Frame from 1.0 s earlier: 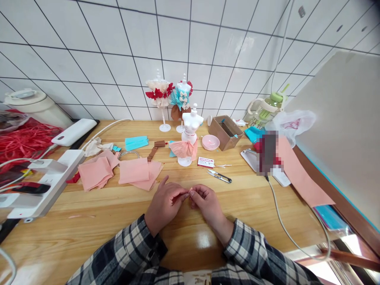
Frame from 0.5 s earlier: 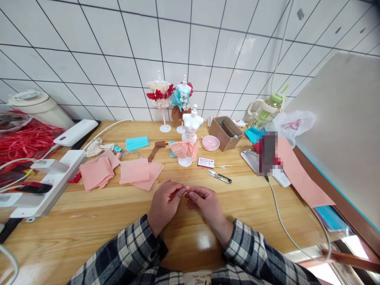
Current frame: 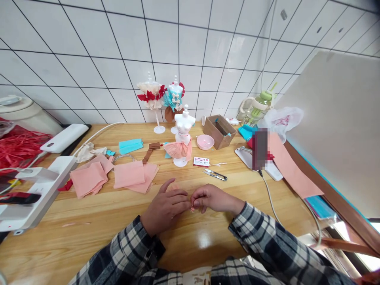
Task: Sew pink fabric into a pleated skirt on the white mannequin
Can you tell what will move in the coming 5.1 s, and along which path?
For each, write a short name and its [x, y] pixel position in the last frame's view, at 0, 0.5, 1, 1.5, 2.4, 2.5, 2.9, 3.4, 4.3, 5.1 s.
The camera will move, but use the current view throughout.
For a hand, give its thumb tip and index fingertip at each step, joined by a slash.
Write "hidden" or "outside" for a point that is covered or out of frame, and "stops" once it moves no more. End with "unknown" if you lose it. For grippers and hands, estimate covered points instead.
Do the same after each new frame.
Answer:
pleated pink fabric piece: [192, 206] [187, 199] [171, 209] [187, 198] [191, 202] [191, 201] [184, 195] [176, 210] [178, 205] [186, 198]
left hand: [184, 203]/[193, 209] [183, 201]/[188, 205] [180, 190]/[181, 195] [183, 198]/[187, 200] [187, 207]/[194, 208] [186, 205]/[194, 205] [182, 197]/[186, 200] [186, 194]/[187, 198] [184, 191]/[189, 198] [182, 190]/[185, 191]
right hand: [190, 204]/[191, 209] [190, 195]/[191, 198] [184, 199]/[179, 195] [186, 197]/[186, 196] [195, 202]/[193, 204] [195, 199]/[193, 202] [189, 200]/[189, 201] [190, 192]/[186, 187] [186, 194]/[189, 194] [190, 187]/[189, 187]

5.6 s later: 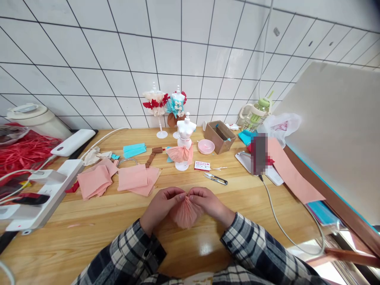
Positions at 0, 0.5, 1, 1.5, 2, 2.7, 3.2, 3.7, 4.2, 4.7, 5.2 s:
pleated pink fabric piece: [186, 212] [185, 202] [186, 191] [184, 190] [183, 192] [184, 191] [180, 188] [180, 187] [190, 210] [196, 212] [200, 198]
left hand: [186, 196]/[185, 197] [179, 190]/[176, 187] [173, 186]/[170, 183] [172, 185]/[169, 183] [173, 186]/[170, 183] [173, 185]/[170, 183] [169, 183]/[167, 182] [168, 183]/[166, 182] [190, 201]/[190, 189] [195, 202]/[188, 191] [183, 176]/[174, 168]
right hand: [187, 199]/[189, 202] [192, 191]/[189, 184] [189, 197]/[187, 181] [186, 203]/[185, 183] [187, 203]/[190, 180] [187, 202]/[187, 182] [185, 204]/[187, 184] [186, 204]/[188, 186] [192, 204]/[189, 195] [196, 200]/[193, 194] [207, 191]/[205, 186]

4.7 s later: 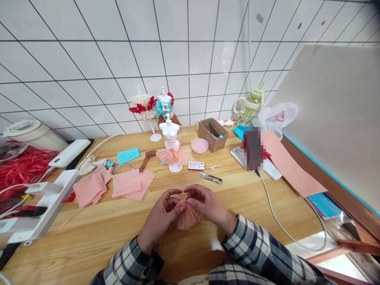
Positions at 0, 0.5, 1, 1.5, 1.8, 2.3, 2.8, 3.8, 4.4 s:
pleated pink fabric piece: [188, 215] [190, 200] [193, 196] [174, 186] [168, 183] [167, 183] [166, 184] [168, 187] [170, 180]
white mini mannequin with pink skirt: [172, 144] [172, 144] [167, 147] [165, 157] [163, 165] [166, 165] [167, 164] [175, 165] [163, 163]
left hand: [185, 205]/[180, 194] [176, 178]/[167, 171] [174, 166]/[170, 170] unknown
right hand: [186, 202]/[184, 196] [197, 193]/[196, 187] [201, 193]/[202, 189] [184, 178]/[187, 175] [176, 173]/[179, 172] [173, 171]/[175, 170] [175, 173]/[176, 172] [183, 177]/[182, 173] [183, 172]/[183, 176]

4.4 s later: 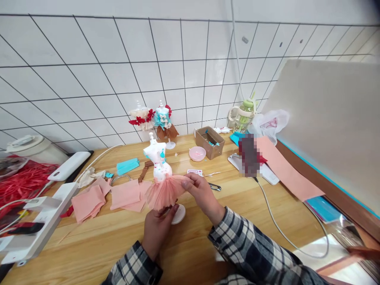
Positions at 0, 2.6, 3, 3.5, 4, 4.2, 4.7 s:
pleated pink fabric piece: [169, 190] [164, 201] [170, 198] [187, 187] [182, 186] [179, 195] [167, 193]
white mini mannequin with pink skirt: [162, 173] hidden [171, 174] [160, 163] stops
right hand: [182, 181]/[182, 185] [179, 197]/[181, 194] [180, 198]/[183, 181] [198, 192]/[197, 184] [185, 197]/[187, 196] [188, 198]/[187, 200] [214, 180]/[213, 172]

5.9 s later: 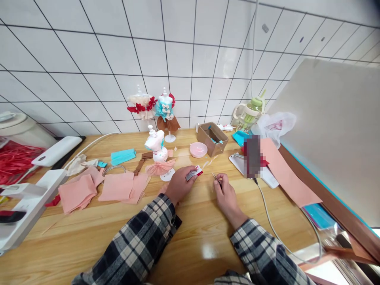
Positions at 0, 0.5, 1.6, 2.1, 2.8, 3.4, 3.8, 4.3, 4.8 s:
left hand: [195, 176]/[197, 169] [198, 180]/[201, 175] [198, 180]/[201, 175] [198, 182]/[202, 177] [197, 181]/[200, 176] [197, 181]/[200, 176] [198, 183]/[202, 179] [198, 184]/[202, 179] [195, 176]/[198, 169]

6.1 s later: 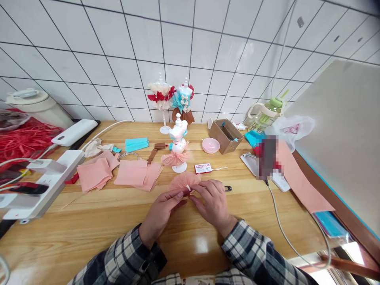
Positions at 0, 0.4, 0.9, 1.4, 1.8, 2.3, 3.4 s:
left hand: [185, 193]/[190, 189] [187, 197]/[192, 192] [186, 196]/[188, 197] [185, 197]/[190, 197] [186, 199]/[190, 199] [187, 202]/[192, 202] [186, 198]/[191, 197]
right hand: [194, 195]/[193, 188] [194, 194]/[192, 193] [191, 194]/[190, 197] [191, 199]/[187, 196] [191, 197]/[189, 197] [198, 188]/[200, 191] [205, 175]/[199, 174]

